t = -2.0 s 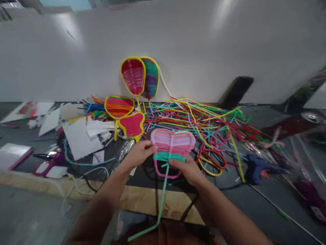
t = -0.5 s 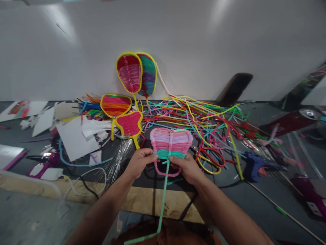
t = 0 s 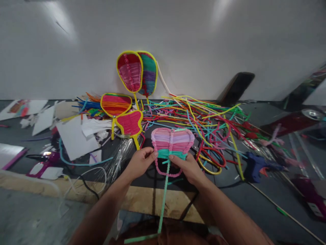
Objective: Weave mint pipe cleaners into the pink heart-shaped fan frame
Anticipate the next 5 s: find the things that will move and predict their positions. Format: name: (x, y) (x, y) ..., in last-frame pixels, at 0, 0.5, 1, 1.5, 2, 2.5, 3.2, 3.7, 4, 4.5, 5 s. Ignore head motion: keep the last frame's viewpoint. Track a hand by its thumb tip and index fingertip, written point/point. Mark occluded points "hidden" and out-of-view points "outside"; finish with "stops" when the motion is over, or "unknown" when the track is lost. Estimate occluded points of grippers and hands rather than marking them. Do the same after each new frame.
pink heart-shaped pipe cleaner fan with mint handle: (171, 149) (171, 150) (171, 149) (170, 147) (167, 145) (167, 144) (166, 145) (166, 146) (165, 146) (158, 142) (163, 145)
left hand: (158, 153)/(153, 159) (157, 152)/(152, 160) (158, 152)/(156, 153) (163, 154)/(162, 149) (164, 154)/(160, 146) (165, 154)/(160, 146) (165, 154)/(159, 145) (165, 156)/(162, 149) (164, 157)/(163, 150) (160, 152)/(156, 141) (166, 154)/(160, 147)
right hand: (170, 156)/(173, 161) (170, 156)/(173, 161) (169, 157)/(172, 163) (170, 155)/(171, 161) (170, 158)/(170, 160) (169, 156)/(171, 160) (171, 156)/(170, 157) (171, 155)/(171, 155) (171, 155)/(170, 154) (175, 152)/(176, 146) (170, 155)/(169, 156)

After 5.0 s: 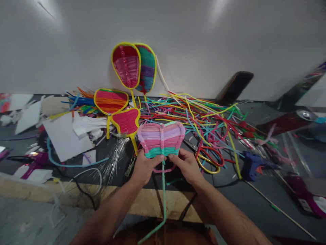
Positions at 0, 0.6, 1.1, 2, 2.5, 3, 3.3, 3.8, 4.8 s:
left hand: (165, 155)/(159, 148) (164, 155)/(158, 148) (166, 158)/(160, 151) (160, 151)/(154, 144) (161, 151)/(156, 144) (164, 157)/(158, 146) (164, 156)/(159, 145) (163, 155)/(157, 149) (164, 155)/(166, 149)
right hand: (170, 156)/(169, 156) (176, 148)/(175, 157) (177, 148)/(176, 155) (173, 152)/(171, 156) (168, 161)/(168, 156) (171, 158)/(168, 157) (171, 159)/(168, 157) (168, 164)/(165, 159) (168, 161)/(165, 159)

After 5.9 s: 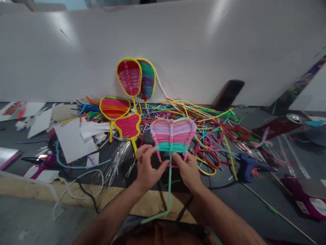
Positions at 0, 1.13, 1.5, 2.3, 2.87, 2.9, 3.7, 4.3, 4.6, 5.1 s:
pink heart-shaped pipe cleaner fan with mint handle: (172, 142) (157, 140) (159, 142) (159, 142) (160, 143) (160, 143) (161, 144) (160, 144) stops
left hand: (165, 159)/(157, 147) (159, 148)/(162, 143) (162, 152)/(163, 149) (163, 151)/(164, 147) (165, 152)/(166, 149) (165, 152)/(166, 149) (164, 152)/(165, 146) (165, 152)/(166, 147) (163, 151)/(165, 146) (163, 150)/(164, 147)
right hand: (173, 153)/(172, 155) (173, 158)/(169, 153) (171, 157)/(169, 155) (168, 160)/(166, 160) (169, 158)/(168, 157) (169, 157)/(169, 157) (171, 158)/(167, 156) (171, 158)/(166, 156) (172, 157)/(169, 156) (166, 163)/(164, 158)

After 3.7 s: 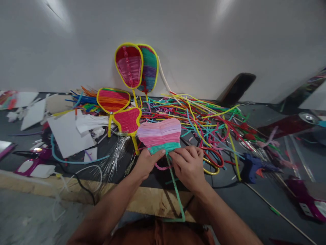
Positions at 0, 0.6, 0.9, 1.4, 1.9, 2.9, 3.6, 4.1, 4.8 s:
right hand: (173, 157)/(169, 154) (173, 157)/(168, 154) (174, 155)/(171, 154) (167, 162)/(166, 156) (170, 159)/(169, 158) (174, 155)/(173, 156) (168, 161)/(167, 161) (170, 162)/(167, 157) (169, 159)/(168, 151)

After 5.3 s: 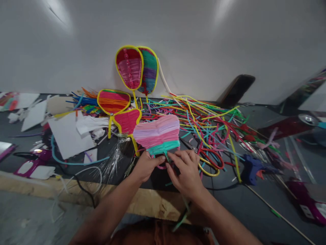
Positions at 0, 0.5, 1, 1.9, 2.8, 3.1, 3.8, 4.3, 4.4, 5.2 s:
pink heart-shaped pipe cleaner fan with mint handle: (160, 140) (160, 139) (160, 140) (161, 140) (161, 140) (162, 140) (162, 139) (158, 137) (158, 137) (167, 145)
left hand: (168, 157)/(167, 150) (169, 159)/(168, 149) (169, 158)/(166, 150) (167, 155)/(165, 144) (168, 159)/(168, 150) (168, 159)/(167, 150) (169, 157)/(169, 147) (168, 154)/(166, 149) (169, 154)/(166, 150) (170, 162)/(171, 157)
right hand: (169, 163)/(167, 153) (169, 163)/(166, 153) (170, 163)/(165, 155) (173, 159)/(172, 159) (173, 162)/(167, 158) (173, 161)/(169, 155) (179, 156)/(176, 153) (172, 158)/(168, 153) (172, 158)/(168, 152) (175, 154)/(175, 157)

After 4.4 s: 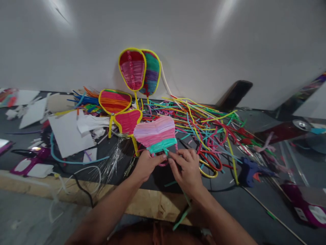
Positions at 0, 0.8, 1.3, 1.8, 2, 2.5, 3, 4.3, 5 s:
pink heart-shaped pipe cleaner fan with mint handle: (158, 138) (167, 145) (167, 146) (169, 146) (166, 146) (164, 145) (164, 146) (162, 151) (166, 150)
left hand: (170, 155)/(167, 151) (170, 162)/(171, 158) (167, 156)/(165, 160) (168, 157)/(168, 159) (168, 156)/(170, 151) (167, 155)/(168, 153) (167, 156)/(165, 153) (156, 145)/(156, 146) (152, 150)/(150, 150)
right hand: (172, 159)/(168, 153) (175, 155)/(175, 158) (175, 156)/(175, 158) (173, 157)/(174, 160) (172, 158)/(172, 160) (176, 155)/(175, 158) (177, 153)/(173, 152) (179, 151)/(175, 146) (181, 151)/(179, 144)

